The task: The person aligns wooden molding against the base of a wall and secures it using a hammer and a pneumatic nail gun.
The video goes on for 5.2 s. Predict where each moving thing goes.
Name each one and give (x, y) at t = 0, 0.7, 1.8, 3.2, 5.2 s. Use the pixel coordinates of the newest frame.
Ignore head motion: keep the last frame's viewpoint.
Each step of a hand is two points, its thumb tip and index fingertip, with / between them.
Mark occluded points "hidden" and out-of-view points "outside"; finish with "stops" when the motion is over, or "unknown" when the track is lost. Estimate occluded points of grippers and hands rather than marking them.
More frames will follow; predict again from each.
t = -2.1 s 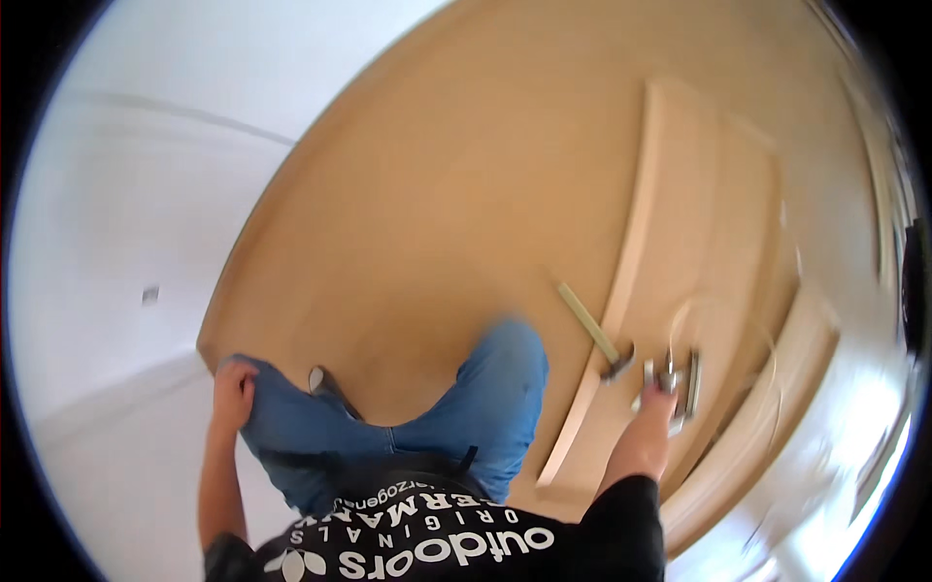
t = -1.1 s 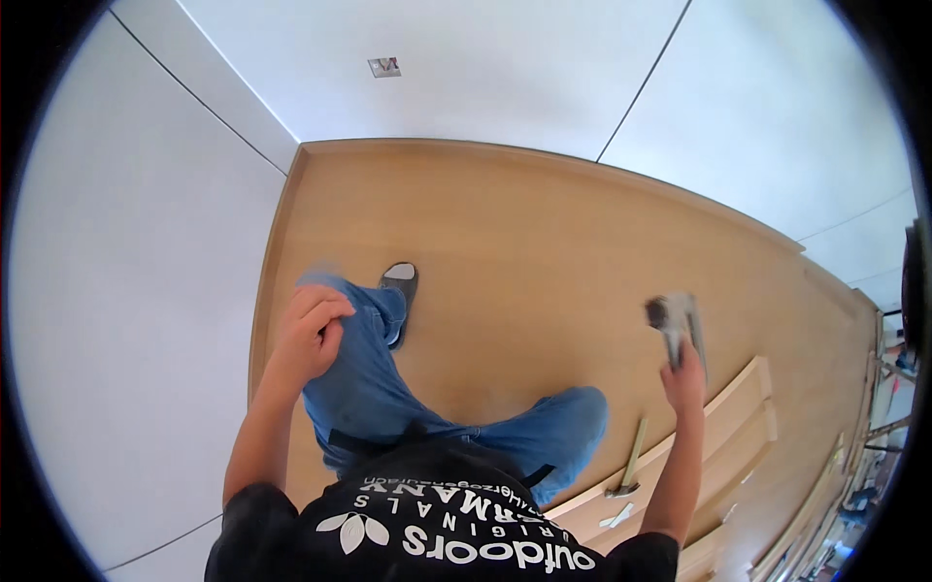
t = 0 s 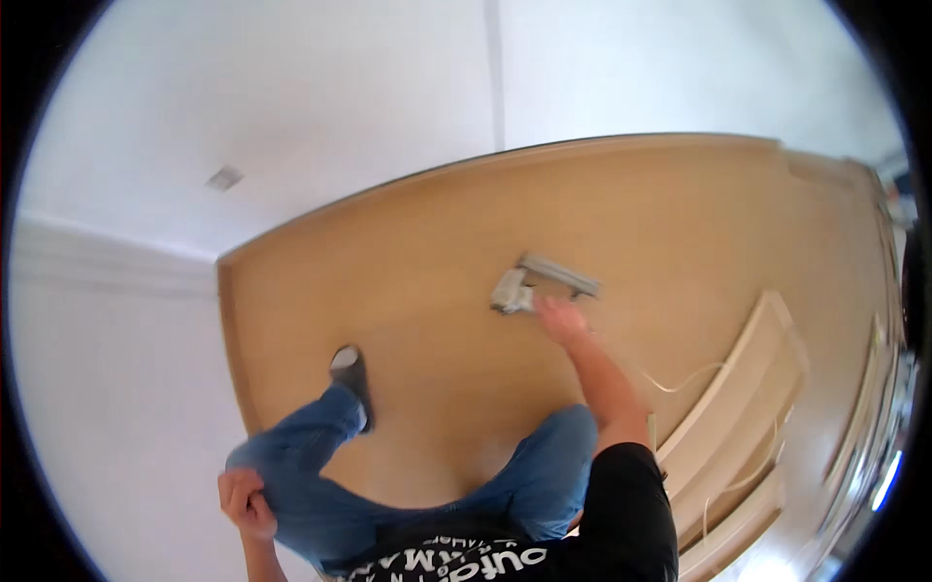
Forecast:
claw hammer with pale yellow handle: (699, 468) (699, 468) (657, 490) (599, 389) (523, 116)
left hand: (253, 493)/(259, 486) (271, 425)/(282, 422) (424, 248)/(432, 244) (485, 200)/(494, 193) (487, 208)/(486, 205)
right hand: (544, 316)/(537, 299) (608, 403)/(611, 397) (667, 478)/(660, 484) (593, 408)/(598, 418) (515, 118)/(519, 126)

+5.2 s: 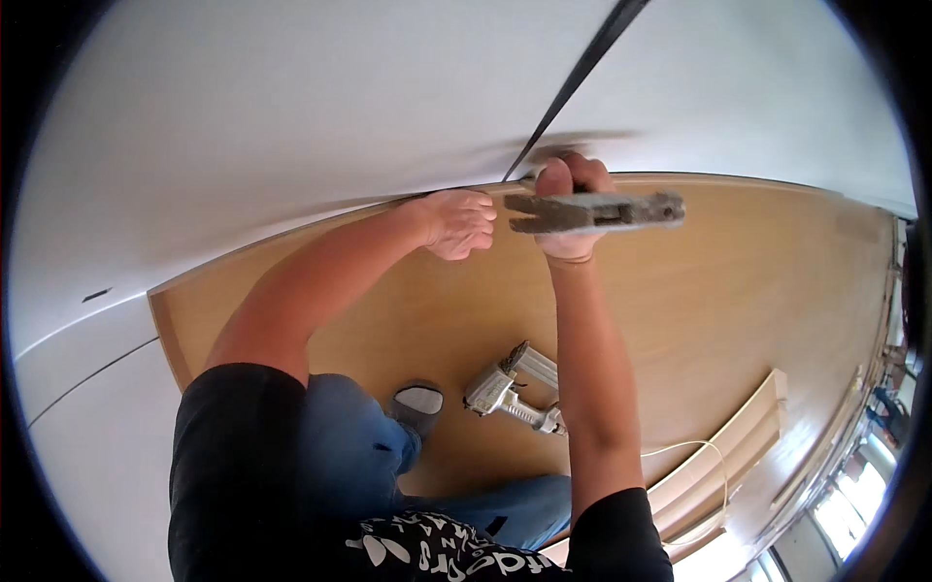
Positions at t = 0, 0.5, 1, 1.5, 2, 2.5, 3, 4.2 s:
silver pneumatic nail gun with air hose: (517, 387) (517, 387) (517, 387) (517, 387) (524, 384) (541, 306) (543, 253) (549, 301)
claw hammer with pale yellow handle: (578, 205) (610, 255) (569, 213) (639, 323) (647, 339) stops
left hand: (472, 246)/(471, 240) (469, 244)/(464, 238) (468, 235)/(467, 228) (471, 243)/(469, 238) (473, 243)/(470, 240) (480, 245)/(476, 239) (475, 250)/(451, 238) (469, 245)/(450, 237)
right hand: (551, 162)/(556, 178) (572, 197)/(583, 216) (523, 170)/(546, 187) (622, 319)/(641, 309) (516, 418)/(533, 385) (546, 331)/(543, 291) (548, 279)/(536, 244) (561, 319)/(557, 283)

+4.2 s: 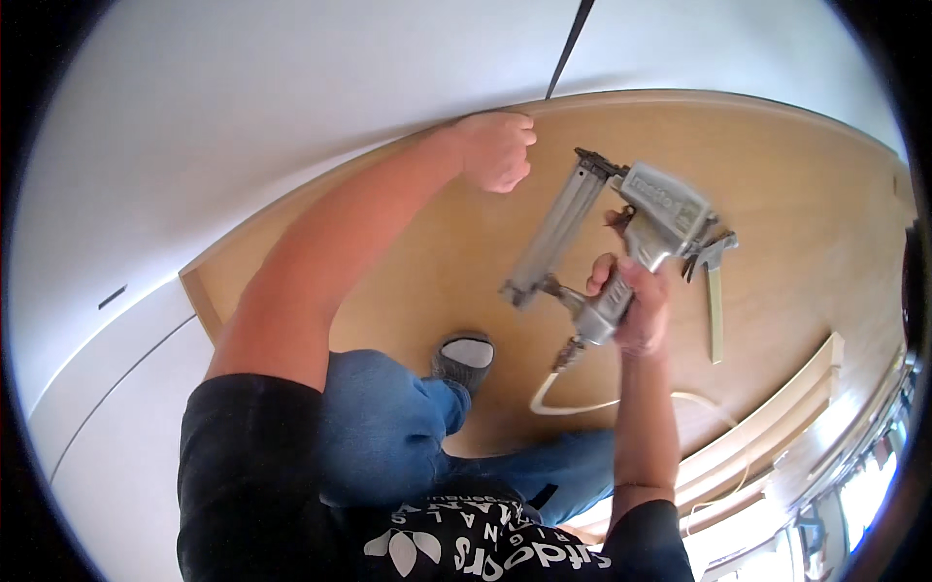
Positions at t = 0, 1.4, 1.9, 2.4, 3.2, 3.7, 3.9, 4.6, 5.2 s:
silver pneumatic nail gun with air hose: (612, 240) (555, 195) (662, 339) (632, 350) (612, 315) stops
left hand: (513, 175)/(491, 168) (544, 134)/(549, 149) (516, 172)/(492, 163) (531, 170)/(506, 160) (550, 107)/(549, 131) (542, 107)/(539, 135) (542, 108)/(535, 135) (534, 151)/(526, 138) (498, 203)/(490, 175)
right hand: (625, 262)/(619, 217) (569, 220)/(566, 183) (684, 348)/(671, 309) (609, 360)/(630, 317) (586, 339)/(601, 301) (586, 338)/(600, 299) (586, 337)/(601, 298) (585, 337)/(601, 300) (588, 331)/(605, 292)

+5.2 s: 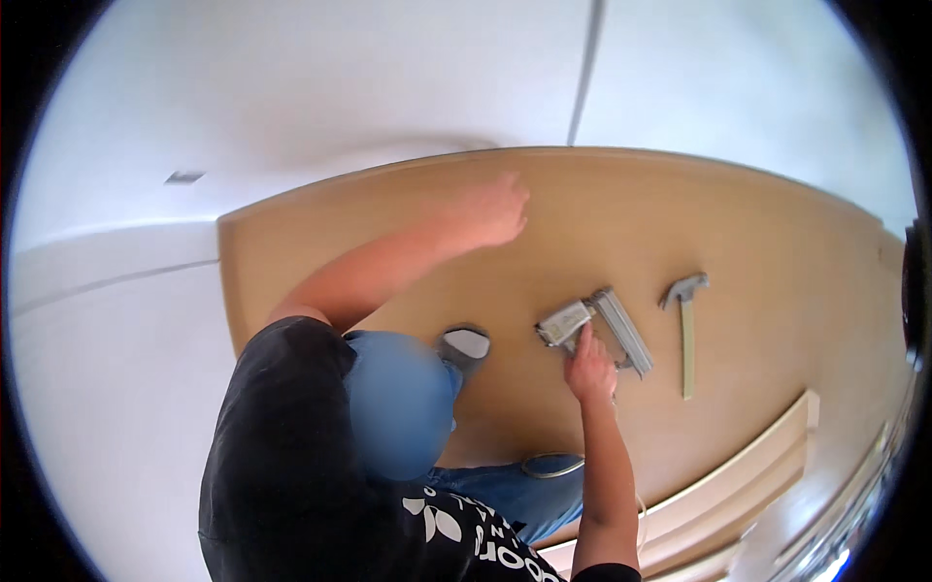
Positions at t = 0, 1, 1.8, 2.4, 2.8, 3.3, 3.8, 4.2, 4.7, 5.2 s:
claw hammer with pale yellow handle: (687, 323) (687, 323) (687, 323) (684, 320) (707, 310) (546, 334) (183, 241) (195, 224) (213, 212) (201, 217)
left hand: (519, 218)/(517, 198) (343, 534)/(339, 530) (314, 468)/(317, 466) (306, 474)/(309, 473) (282, 435)/(284, 434) (269, 253)/(260, 237) (264, 232)/(252, 209) (267, 233)/(255, 209) (270, 227)/(257, 210) (267, 203)/(286, 204)
right hand: (572, 357)/(592, 322) (588, 327)/(607, 294) (582, 332)/(602, 299) (658, 313)/(676, 304) (695, 312)/(710, 308) (550, 314)/(555, 317) (189, 226)/(194, 235) (208, 209)/(207, 213) (226, 205)/(224, 196) (213, 206)/(215, 208)

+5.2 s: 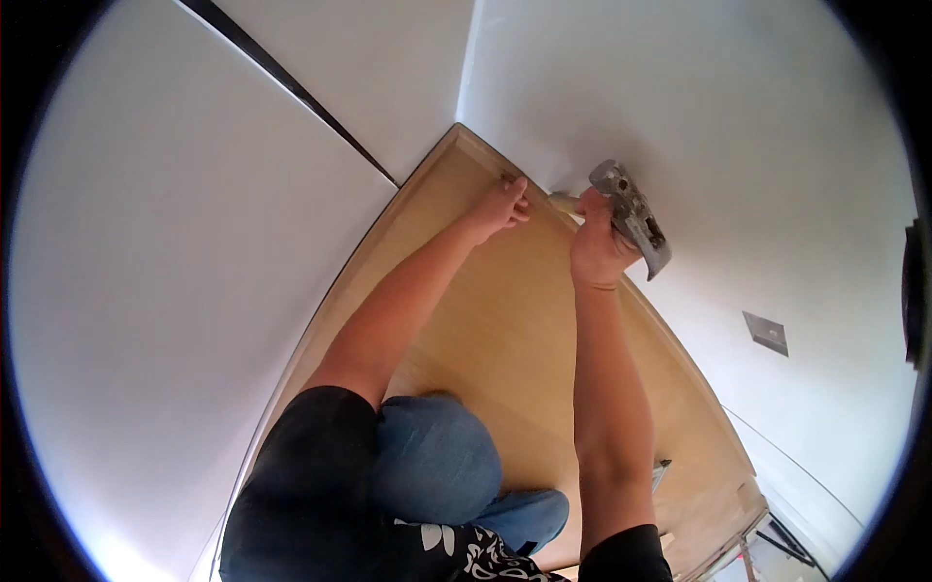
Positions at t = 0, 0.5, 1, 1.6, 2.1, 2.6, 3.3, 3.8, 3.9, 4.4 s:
silver pneumatic nail gun with air hose: (660, 473) (660, 473) (660, 473) (639, 460) (533, 275) (525, 256) (530, 256) (526, 261) (526, 260) (532, 312)
claw hammer with pale yellow handle: (610, 214) (533, 398) (551, 399) stops
left hand: (524, 178)/(524, 193) (515, 173)/(513, 187) (485, 149)/(481, 163) (497, 159)/(501, 182) (511, 167)/(515, 196) (514, 172)/(520, 202) (511, 169)/(516, 198) (512, 168)/(516, 195) (513, 168)/(519, 194) (491, 184)/(489, 203)
right hand: (590, 183)/(588, 190) (522, 381)/(543, 370) (548, 425)/(557, 418) (618, 465)/(626, 464) (504, 311)/(524, 272) (488, 298)/(512, 255) (488, 292)/(508, 258) (487, 290)/(506, 256) (490, 288)/(506, 252) (483, 345)/(525, 307)

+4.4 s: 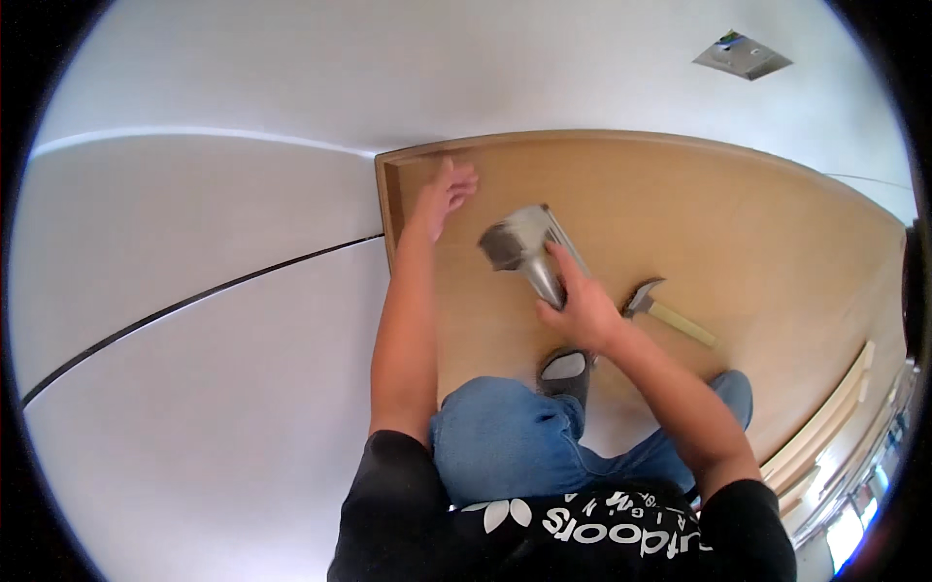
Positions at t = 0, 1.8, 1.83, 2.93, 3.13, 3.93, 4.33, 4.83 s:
silver pneumatic nail gun with air hose: (533, 253) (462, 199) (462, 199) (462, 191) (462, 189) (465, 183) (484, 186) (515, 216)
left hand: (454, 168)/(473, 179) (471, 238)/(473, 190) (471, 237)/(473, 189) (474, 233)/(473, 183) (475, 235)/(474, 184) (477, 232)/(473, 196) (497, 229)/(490, 183) (480, 124)/(465, 139)
right hand: (543, 301)/(556, 241) (509, 198)/(517, 190) (508, 197)/(516, 190) (508, 190)/(517, 182) (508, 193)/(516, 181) (506, 187)/(516, 177) (523, 192)/(532, 179) (548, 217)/(559, 197)

